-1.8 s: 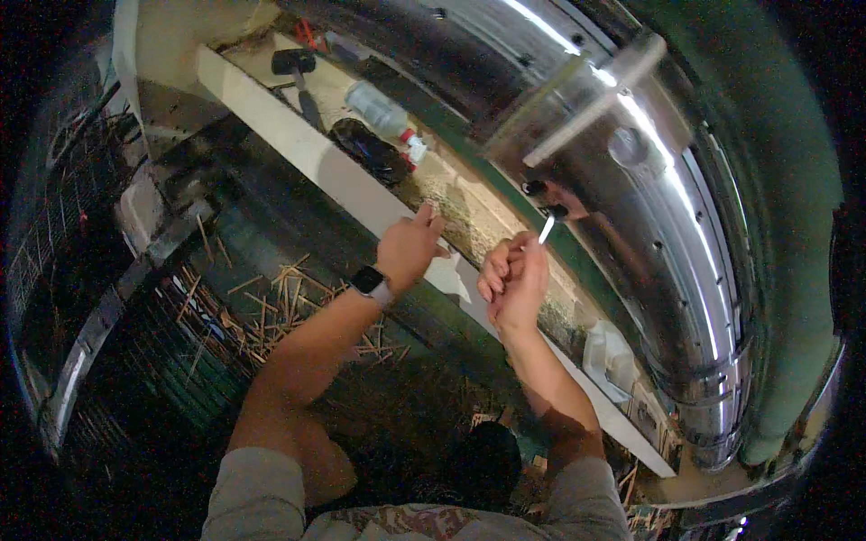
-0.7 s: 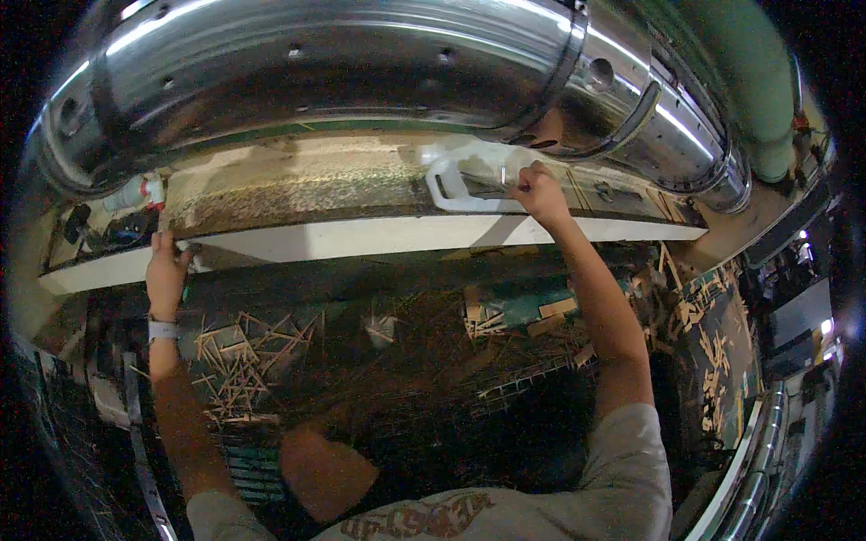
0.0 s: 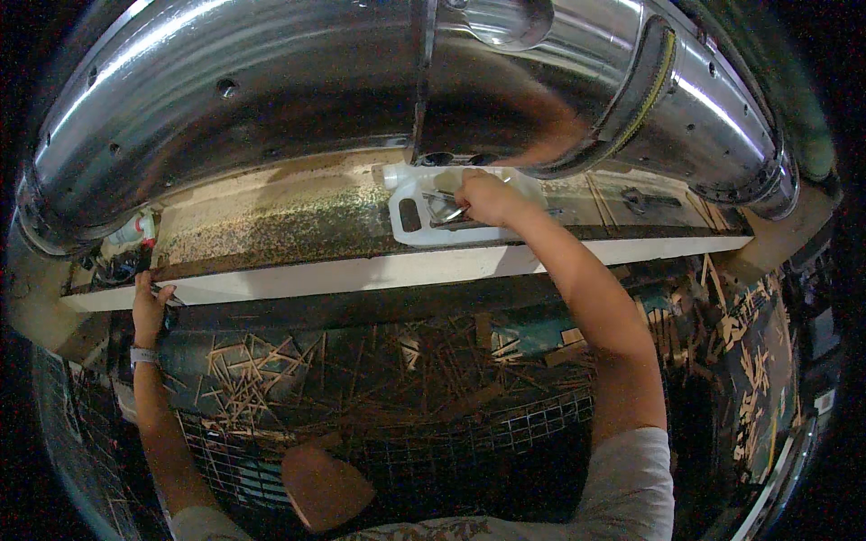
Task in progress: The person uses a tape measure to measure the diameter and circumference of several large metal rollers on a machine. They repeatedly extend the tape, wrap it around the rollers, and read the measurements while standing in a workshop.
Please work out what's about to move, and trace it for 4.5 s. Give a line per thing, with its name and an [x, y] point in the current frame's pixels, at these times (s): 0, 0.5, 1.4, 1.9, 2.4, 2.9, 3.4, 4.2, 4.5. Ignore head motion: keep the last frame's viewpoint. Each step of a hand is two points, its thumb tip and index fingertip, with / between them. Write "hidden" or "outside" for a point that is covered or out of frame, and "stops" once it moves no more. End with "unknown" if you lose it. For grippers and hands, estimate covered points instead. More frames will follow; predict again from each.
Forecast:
silver L-shaped hex key: [455, 211] [454, 213] [554, 247] [656, 455] outside hidden hidden hidden hidden
teal and black tape measure: [169, 315] [170, 314] hidden hidden hidden [791, 414] hidden hidden hidden
left hand: [167, 286]/[149, 271] [170, 285]/[153, 269] [161, 289]/[145, 268] [447, 449]/[439, 431] [478, 481]/[447, 461] [805, 386]/[783, 410] unknown
right hand: [468, 210]/[467, 203] [473, 211]/[470, 206] [546, 268]/[536, 273] [649, 454]/[639, 461] outside unknown

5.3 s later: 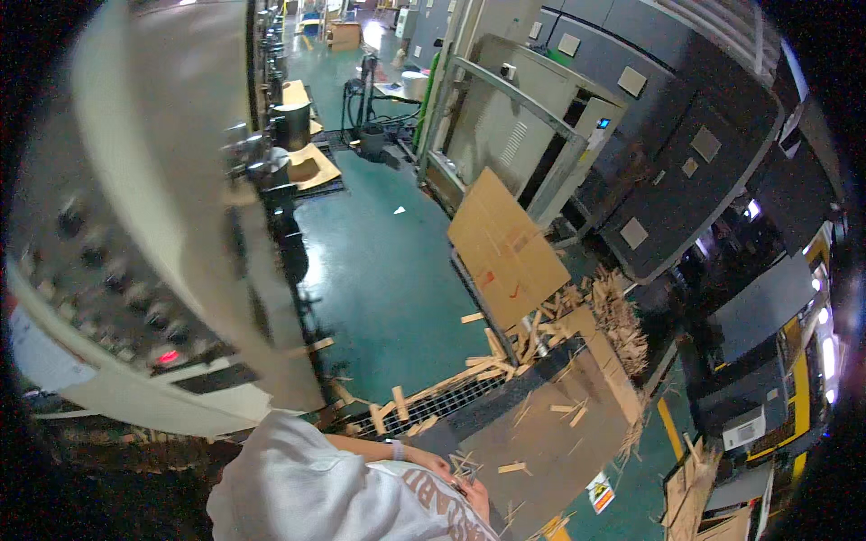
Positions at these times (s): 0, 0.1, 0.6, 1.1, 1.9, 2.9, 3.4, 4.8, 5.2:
silver L-shaped hex key: [468, 479] [513, 459] [507, 298] [404, 232] [299, 168] [162, 183] [106, 206] [71, 197] [73, 192]
teal and black tape measure: [363, 411] [392, 388] [475, 313] [416, 214] [278, 184] [143, 227] [95, 249] [46, 265] [45, 264]
left hand: [449, 479]/[445, 480] [487, 455]/[483, 456] [477, 318]/[467, 315] [427, 207]/[412, 218] [271, 177]/[271, 188] [135, 228]/[140, 226] [91, 248]/[95, 247] [46, 259]/[48, 259] [45, 258]/[47, 259]
right hand: [462, 478]/[461, 480] [507, 457]/[504, 459] [507, 300]/[505, 306] [471, 245]/[478, 251] [298, 170]/[303, 174] [165, 179]/[166, 182] [108, 203]/[109, 205] [69, 197]/[73, 191] [72, 192]/[75, 190]

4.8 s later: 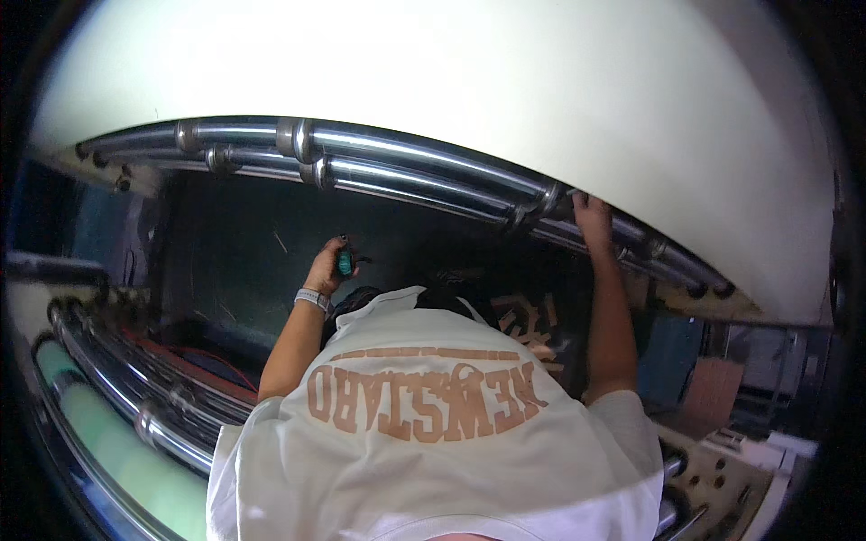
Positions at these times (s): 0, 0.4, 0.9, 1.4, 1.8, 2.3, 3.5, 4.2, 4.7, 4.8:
silver L-shaped hex key: [576, 195] [592, 196] hidden hidden hidden [567, 214] [552, 199] [556, 255] [517, 238] [516, 234]
teal and black tape measure: [345, 261] [332, 251] [317, 270] [335, 267] [326, 270] [319, 265] [318, 277] [327, 253] [336, 248] [326, 254]
left hand: [344, 242]/[350, 241] [335, 233]/[341, 236] [318, 253]/[324, 255] [338, 247]/[342, 250] [329, 251]/[335, 251] [322, 245]/[327, 248] [321, 257]/[326, 257] [335, 229]/[338, 233] [345, 229]/[349, 232] [335, 235]/[339, 236]
right hand: [575, 193]/[587, 186] [592, 194]/[595, 189] [593, 174]/[604, 165] [586, 149]/[602, 145] [576, 161]/[595, 157] [566, 219]/[571, 209] [556, 181]/[570, 171] [546, 251]/[555, 249] [539, 225]/[537, 225] [536, 218]/[534, 221]

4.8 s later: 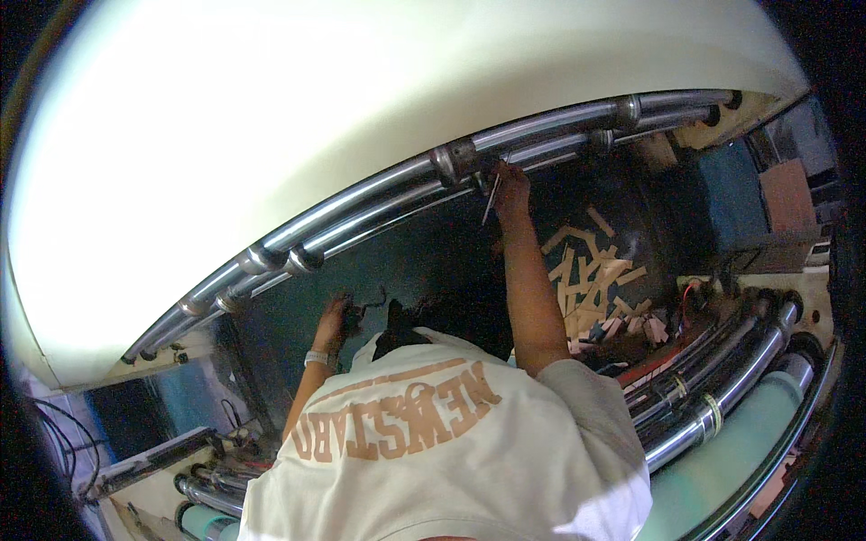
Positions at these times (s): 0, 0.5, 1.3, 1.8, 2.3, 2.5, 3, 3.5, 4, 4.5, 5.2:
silver L-shaped hex key: [494, 192] [484, 196] [475, 196] [506, 174] [498, 186] [490, 176] [488, 193] [487, 189] [489, 202] [498, 200] [385, 288]
teal and black tape measure: [349, 318] [357, 323] [367, 330] [380, 319] [398, 318] [397, 319] [390, 310] [378, 301] [379, 289] [365, 309] [359, 311]
dark steel shaft collar: [486, 177] [492, 177] [485, 173] [484, 182] [479, 184] [476, 186] [469, 188] [468, 196] [469, 193] [469, 194] [454, 193]
left hand: [345, 299]/[352, 297] [350, 310]/[357, 309] [359, 314]/[365, 312] [372, 305]/[376, 303] [387, 301]/[391, 296] [387, 301]/[391, 297] [379, 291]/[383, 287] [367, 286]/[373, 280] [368, 272]/[371, 267] [356, 291]/[358, 284] [371, 320]/[356, 282]
right hand: [501, 165]/[502, 169] [497, 157]/[496, 158] [496, 156]/[486, 163] [504, 175]/[508, 186] [497, 187]/[504, 194] [490, 181]/[500, 186] [487, 199]/[500, 198] [488, 192]/[499, 191] [485, 207]/[491, 202] [493, 210]/[497, 198] [382, 306]/[384, 294]

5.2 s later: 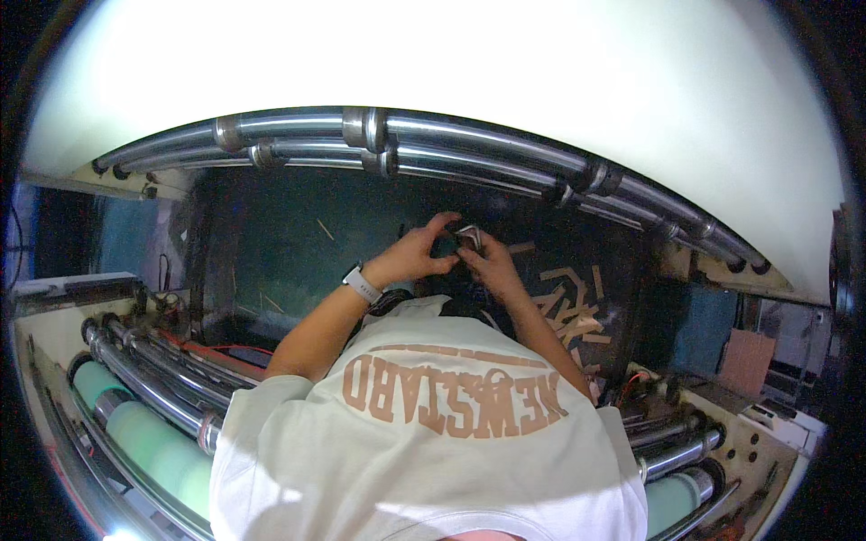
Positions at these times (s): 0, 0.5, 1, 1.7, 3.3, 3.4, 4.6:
silver L-shaped hex key: [471, 237] [466, 237] [592, 216] [603, 201] [606, 206] [605, 206] [561, 205]
teal and black tape measure: [444, 245] [445, 249] [329, 183] [345, 154] [357, 137] [356, 137] [341, 143]
left hand: [454, 260]/[456, 216] [451, 265]/[453, 233] [349, 178]/[347, 169] [361, 154]/[361, 145] [367, 134]/[362, 127] [367, 135]/[362, 128] [354, 138]/[351, 121]
right hand: [460, 251]/[462, 241] [454, 255]/[460, 245] [600, 199]/[600, 205] [604, 189]/[605, 195] [610, 189]/[613, 193] [610, 189]/[613, 193] [591, 194]/[574, 190]

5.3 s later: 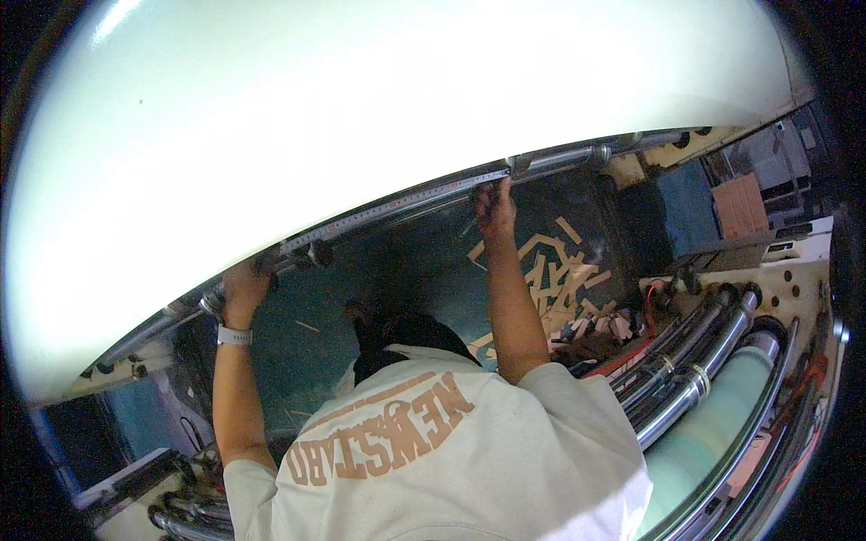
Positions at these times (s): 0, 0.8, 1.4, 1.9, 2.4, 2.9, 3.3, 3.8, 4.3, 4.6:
silver L-shaped hex key: [492, 199] [533, 180] [535, 176] [539, 176] [489, 202] [488, 206] [528, 175] [530, 176] [538, 174] [537, 175]
teal and black tape measure: [265, 268] [274, 256] [278, 246] [273, 255] [265, 272] [265, 273] [264, 269] [266, 268] [275, 248] [279, 242]
right hand: [510, 179]/[495, 184] [529, 160]/[532, 164] [530, 155]/[532, 161] [531, 165]/[535, 167] [506, 176]/[494, 184] [506, 176]/[493, 186] [518, 166]/[519, 171] [523, 160]/[528, 164] [530, 156]/[534, 154] [530, 154]/[530, 154]

